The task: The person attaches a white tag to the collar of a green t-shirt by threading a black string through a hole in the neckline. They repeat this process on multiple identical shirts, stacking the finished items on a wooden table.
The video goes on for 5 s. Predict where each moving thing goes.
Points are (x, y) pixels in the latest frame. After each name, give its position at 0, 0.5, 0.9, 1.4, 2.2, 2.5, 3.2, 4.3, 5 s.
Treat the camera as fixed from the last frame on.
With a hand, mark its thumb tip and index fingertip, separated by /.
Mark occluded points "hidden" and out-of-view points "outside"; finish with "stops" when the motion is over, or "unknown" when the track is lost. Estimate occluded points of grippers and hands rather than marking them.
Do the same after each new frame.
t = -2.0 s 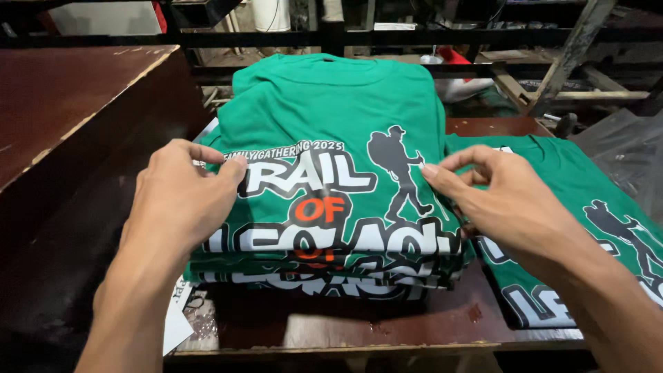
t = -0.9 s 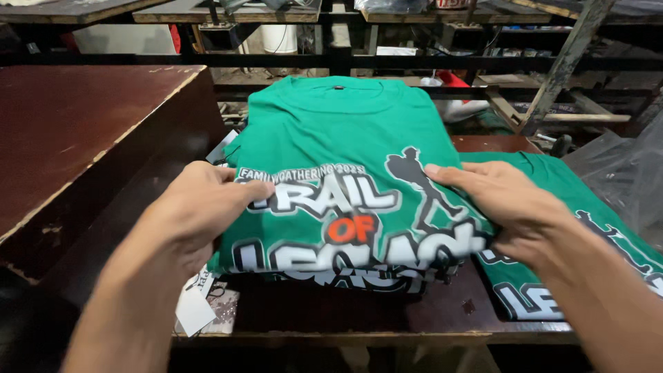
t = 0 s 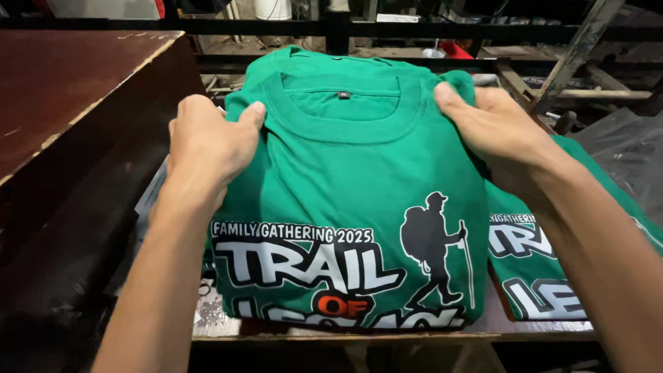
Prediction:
white hang tag: hidden hidden hidden hidden hidden hidden (175, 133) (206, 100) (299, 126)
left hand: (259, 106)/(220, 119) (240, 95)/(236, 114) (251, 104)/(238, 112) (212, 90)/(210, 105) (167, 188)/(168, 187) (152, 172)/(156, 173) (183, 153)/(173, 163) (223, 96)/(210, 109) (295, 137)/(291, 124)
right hand: (440, 87)/(431, 124) (452, 82)/(447, 103) (433, 96)/(438, 117) (381, 118)/(386, 125) (339, 127)/(339, 137) (340, 127)/(340, 137) (339, 129)/(339, 138) (337, 128)/(339, 136) (319, 130)/(313, 129)

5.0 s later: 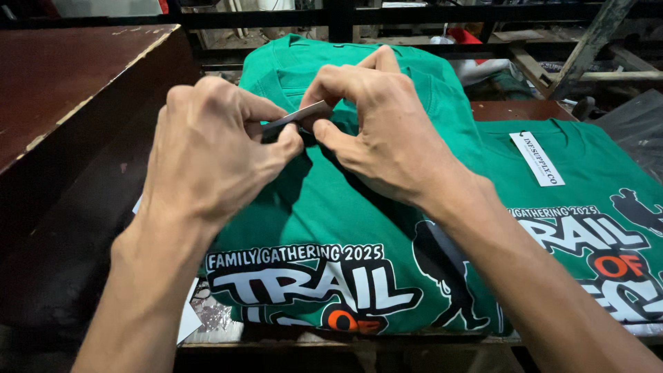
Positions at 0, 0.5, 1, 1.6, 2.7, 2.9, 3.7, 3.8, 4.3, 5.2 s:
white hang tag: (294, 117) (329, 124) (325, 134) (325, 134) (336, 154) (336, 167) (308, 155) (308, 160) (333, 202) (367, 203)
black tag string: hidden hidden (382, 153) (377, 171) (378, 150) (399, 151) (352, 142) (355, 143) (341, 141) hidden
left hand: (292, 130)/(288, 116) (304, 133)/(316, 115) (370, 143)/(339, 205) (366, 164)/(336, 133) (318, 103)/(281, 123) (342, 131)/(282, 130) (298, 164)/(315, 146) (299, 169)/(307, 148) (336, 159)/(339, 142) (346, 150)/(350, 160)
right hand: (317, 122)/(310, 120) (415, 164)/(353, 129) (367, 150)/(354, 146) (375, 161)/(378, 183) (389, 153)/(376, 150) (400, 154)/(399, 162) (358, 139)/(359, 154) (359, 140)/(360, 156) (350, 139)/(347, 158) (349, 145)/(346, 163)

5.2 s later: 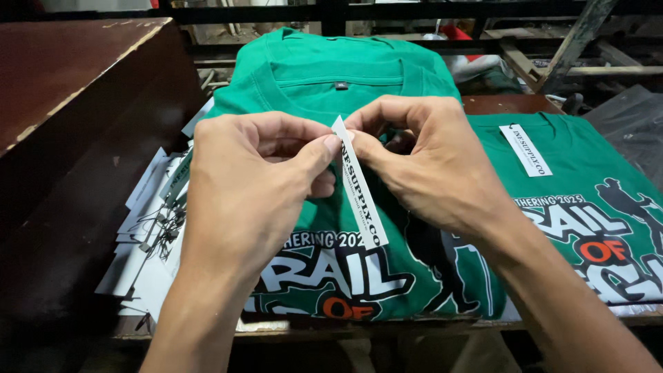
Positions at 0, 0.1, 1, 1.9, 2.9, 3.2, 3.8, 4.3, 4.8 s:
white hang tag: (358, 184) (363, 183) (382, 181) (401, 175) (416, 188) (438, 179) (368, 233) (358, 311) (301, 305)
black tag string: hidden hidden (340, 138) (309, 135) (293, 136) (321, 141) (355, 153) (334, 190) (313, 182)
left hand: (338, 136)/(343, 146) (338, 133)/(345, 149) (322, 136)/(333, 154) (244, 137)/(253, 145) (174, 116)/(166, 132) (259, 93)/(251, 102) (327, 113)/(335, 118) (344, 98)/(339, 100) (333, 100)/(341, 88)
right hand: (341, 132)/(339, 150) (346, 137)/(338, 147) (351, 139)/(367, 173) (374, 134)/(384, 162) (398, 146)/(391, 135) (389, 143)/(385, 142) (341, 127)/(342, 118) (331, 111)/(332, 100) (329, 74)/(335, 81)

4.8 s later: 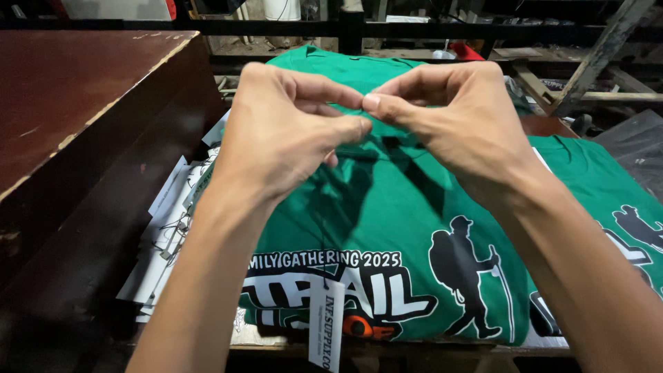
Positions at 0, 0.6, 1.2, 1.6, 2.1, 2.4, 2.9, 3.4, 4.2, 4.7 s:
white hang tag: (326, 325) (328, 311) (330, 310) (329, 313) (329, 311) (328, 311) (329, 304) (330, 308) stops
left hand: (364, 125)/(371, 113) (350, 103)/(354, 119) (341, 108)/(345, 117) (351, 106)/(354, 116) (355, 109)/(360, 118) (357, 109)/(361, 120) (361, 108)/(365, 107) (363, 108)/(369, 113) (359, 110)/(359, 122) (363, 107)/(355, 129)
right hand: (361, 100)/(365, 107) (385, 107)/(378, 103) (374, 98)/(372, 99) (375, 103)/(372, 101) (381, 106)/(375, 104) (379, 103)/(373, 103) (378, 106)/(375, 105) (377, 106)/(372, 104) (377, 107)/(368, 108) (380, 108)/(371, 110)

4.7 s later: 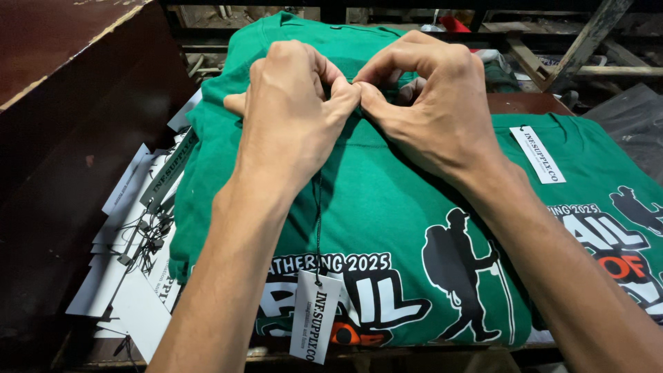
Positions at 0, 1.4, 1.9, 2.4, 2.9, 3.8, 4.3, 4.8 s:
black tag string: (319, 205) (320, 201) (319, 201) (321, 200) (319, 195) (322, 195) (326, 196) (330, 182)
left hand: (345, 85)/(336, 110) (335, 90)/(341, 104) (340, 85)/(341, 99) (343, 90)/(337, 100) (341, 91)/(331, 100) (341, 92)/(345, 99) (336, 96)/(333, 81) (347, 92)/(342, 92)

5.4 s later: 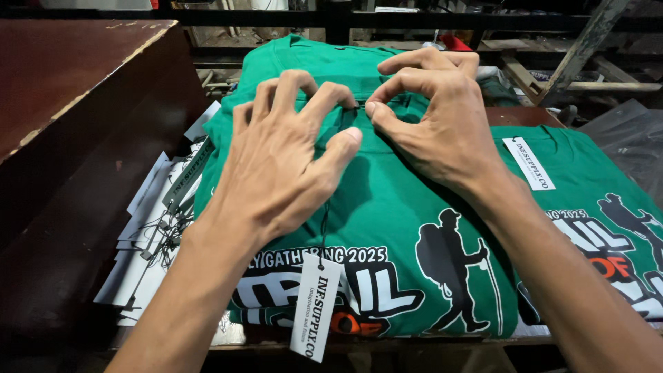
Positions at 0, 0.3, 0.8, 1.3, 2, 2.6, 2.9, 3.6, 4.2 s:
white hang tag: (316, 308) (314, 310) (334, 285) (327, 243) (330, 171) (341, 140) (341, 140) (340, 131) (342, 126)
black tag string: (327, 207) (366, 103) (375, 102) (353, 106) (409, 102) (423, 106) (430, 107) (396, 90) (394, 80)
left hand: (354, 134)/(354, 113) (349, 138)/(352, 114) (339, 132)/(349, 113) (283, 110)/(306, 91) (264, 131)/(276, 109) (266, 129)/(259, 104) (241, 104)/(218, 96) (238, 97)/(234, 100) (233, 98)/(238, 116)
right hand: (372, 107)/(374, 109) (386, 105)/(388, 108) (404, 106)/(407, 107) (432, 100)/(434, 100) (477, 105)/(479, 98) (494, 121)/(494, 119) (484, 102)/(477, 110) (436, 79)/(446, 90) (436, 82)/(442, 101)

